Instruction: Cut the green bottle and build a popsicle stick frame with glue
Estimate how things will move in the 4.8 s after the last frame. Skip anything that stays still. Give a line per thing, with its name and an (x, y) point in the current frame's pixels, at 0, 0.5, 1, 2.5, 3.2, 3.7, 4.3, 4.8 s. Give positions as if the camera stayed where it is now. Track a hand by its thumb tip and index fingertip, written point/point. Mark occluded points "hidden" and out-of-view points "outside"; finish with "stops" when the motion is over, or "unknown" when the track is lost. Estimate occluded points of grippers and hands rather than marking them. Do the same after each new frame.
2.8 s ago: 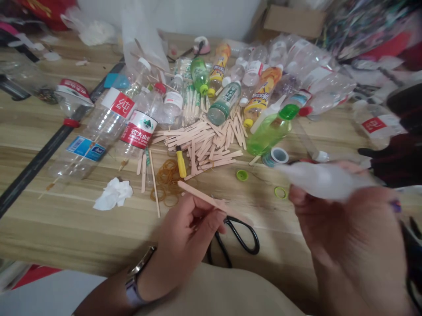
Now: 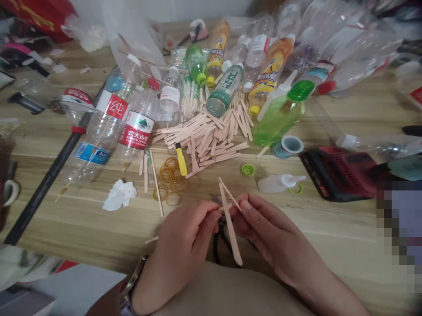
popsicle stick on a bamboo skewer: (229, 219) (231, 223) (232, 226) (231, 230) (232, 223) (234, 239) (236, 249) (234, 245)
wooden popsicle stick: (234, 200) (233, 203) (232, 205) (235, 213) (230, 223) (232, 237) stops
left hand: (214, 210)/(224, 217) (215, 211)/(226, 217) (216, 213)/(227, 218) (223, 218)/(226, 225) (219, 221)/(219, 231) (206, 235)/(215, 248) (206, 241)/(220, 256) (210, 242)/(219, 256)
right hand: (237, 199)/(235, 218) (238, 202)/(240, 224) (239, 202)/(239, 229) (239, 215)/(244, 247) (245, 226)/(242, 236) (249, 234)/(246, 251) (239, 244)/(244, 258) (237, 240)/(240, 250)

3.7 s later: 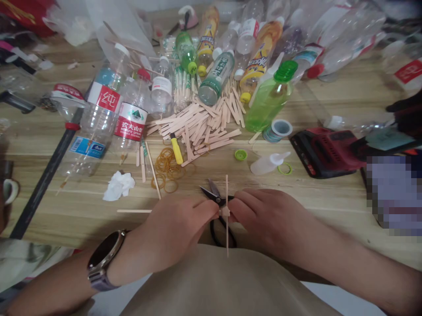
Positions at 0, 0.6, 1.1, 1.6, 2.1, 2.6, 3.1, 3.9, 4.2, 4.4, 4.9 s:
popsicle stick on a bamboo skewer: (227, 213) (230, 222) (227, 219) (230, 223) (226, 223) (225, 226) (220, 225) (225, 225) (234, 221) stops
wooden popsicle stick: (225, 212) (227, 212) (225, 211) (225, 213) (223, 211) (220, 211) (216, 210) (221, 213) (234, 210) stops
left hand: (202, 211)/(211, 223) (202, 216)/(215, 228) (205, 217)/(214, 229) (204, 220)/(217, 229) (200, 222)/(218, 232) (199, 226)/(214, 234) (194, 226)/(213, 230) (199, 225)/(213, 231) (205, 223)/(217, 227) (209, 219)/(216, 224) unknown
right hand: (240, 208)/(238, 223) (233, 218)/(237, 229) (230, 215)/(234, 224) (234, 220)/(237, 229) (233, 217)/(237, 230) (233, 224)/(232, 233) (236, 225)/(231, 230) (230, 220)/(233, 233) (235, 216)/(239, 231) (229, 218)/(232, 230) (230, 219)/(230, 232)

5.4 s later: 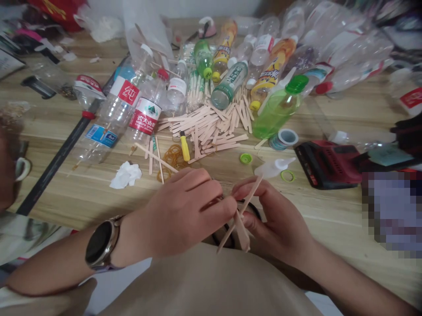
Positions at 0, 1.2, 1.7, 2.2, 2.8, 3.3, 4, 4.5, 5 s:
popsicle stick on a bamboo skewer: (237, 216) (227, 212) (234, 231) (241, 254) (237, 248) (229, 227) (221, 198) (214, 185) (221, 166)
wooden popsicle stick: (239, 221) (225, 212) (232, 220) (239, 237) (235, 230) (225, 216) (218, 192) (220, 186) (220, 168)
left hand: (228, 208)/(225, 207) (220, 212)/(215, 224) (221, 234)/(214, 242) (204, 250)/(220, 259) (205, 244)/(219, 258) (216, 217)/(221, 233) (213, 193)/(215, 197) (214, 195)/(212, 190) (210, 168)/(214, 162)
right hand: (240, 216)/(235, 204) (229, 209)/(234, 221) (233, 226)/(244, 247) (241, 241)/(237, 263) (239, 238)/(241, 258) (237, 219)/(239, 235) (238, 209)/(224, 195) (211, 194)/(211, 198) (221, 169)/(229, 182)

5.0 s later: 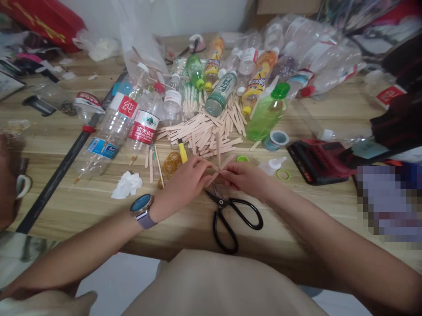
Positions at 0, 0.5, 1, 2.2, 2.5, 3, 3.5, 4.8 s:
popsicle stick on a bamboo skewer: (219, 169) (220, 166) (230, 197) (232, 197) (231, 197) (230, 196) (229, 199) (230, 200)
wooden popsicle stick: (218, 171) (219, 167) (227, 197) (230, 197) (230, 195) (229, 196) stops
black-handled scissors: (228, 212) (227, 212) (188, 219) (187, 211) stops
left hand: (209, 172)/(212, 166) (227, 225)/(231, 219) (208, 204)/(205, 206) (229, 200)/(236, 198) (230, 200)/(233, 198) (226, 198)/(226, 195) (223, 195)/(222, 199) (223, 195)/(223, 199)
right hand: (220, 173)/(227, 184) (222, 169)/(220, 177) (231, 196)/(233, 206) (237, 200)/(234, 197) (230, 204)/(234, 201) (240, 196)/(234, 198) (233, 200)/(230, 194) (231, 197)/(235, 202)

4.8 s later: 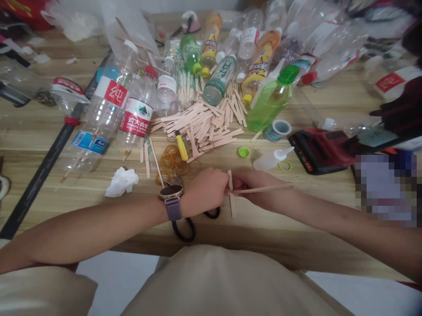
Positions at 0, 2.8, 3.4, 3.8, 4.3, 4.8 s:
popsicle stick on a bamboo skewer: (232, 193) (233, 194) (228, 195) (244, 207) (241, 205) (214, 210)
wooden popsicle stick: (231, 192) (232, 194) (227, 192) (248, 207) (246, 208) (237, 217)
left hand: (226, 188)/(225, 192) (227, 187)/(229, 193) (200, 150)/(203, 147) (241, 204)/(250, 208) (239, 197)/(240, 203) (207, 149)/(234, 149)
right hand: (233, 190)/(238, 195) (238, 193)/(237, 194) (306, 211)/(285, 211) (283, 196)/(272, 193) (274, 221)/(253, 210) (252, 220)/(232, 207)

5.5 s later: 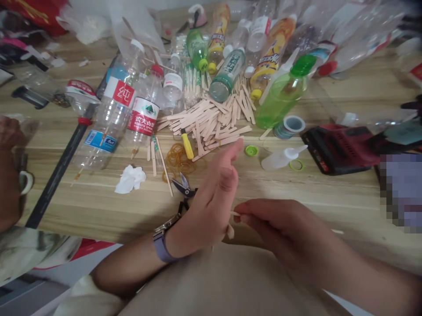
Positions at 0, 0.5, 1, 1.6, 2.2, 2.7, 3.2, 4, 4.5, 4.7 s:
popsicle stick on a bamboo skewer: (232, 213) (235, 213) (226, 207) (217, 210) (218, 207) (223, 195) (244, 201) (248, 217) (244, 210) (240, 206)
wooden popsicle stick: (229, 230) (233, 233) (228, 201) (221, 210) (218, 217) (230, 195) (238, 188) (248, 208) (243, 197) (240, 192)
left hand: (222, 158)/(242, 141) (232, 170)/(242, 134) (141, 123)/(195, 109) (179, 147)/(209, 131) (186, 156)/(214, 127) (149, 141)/(204, 96) (236, 198)/(248, 185) (245, 212)/(267, 197) (243, 199)/(254, 179) (241, 196)/(248, 174)
right hand: (250, 213)/(238, 227) (251, 210)/(245, 226) (249, 200)/(238, 205) (242, 211)/(231, 207) (244, 205)/(234, 218) (243, 196)/(233, 209) (250, 195)/(235, 198) (252, 221)/(244, 235) (256, 211)/(242, 218) (253, 207)/(239, 212)

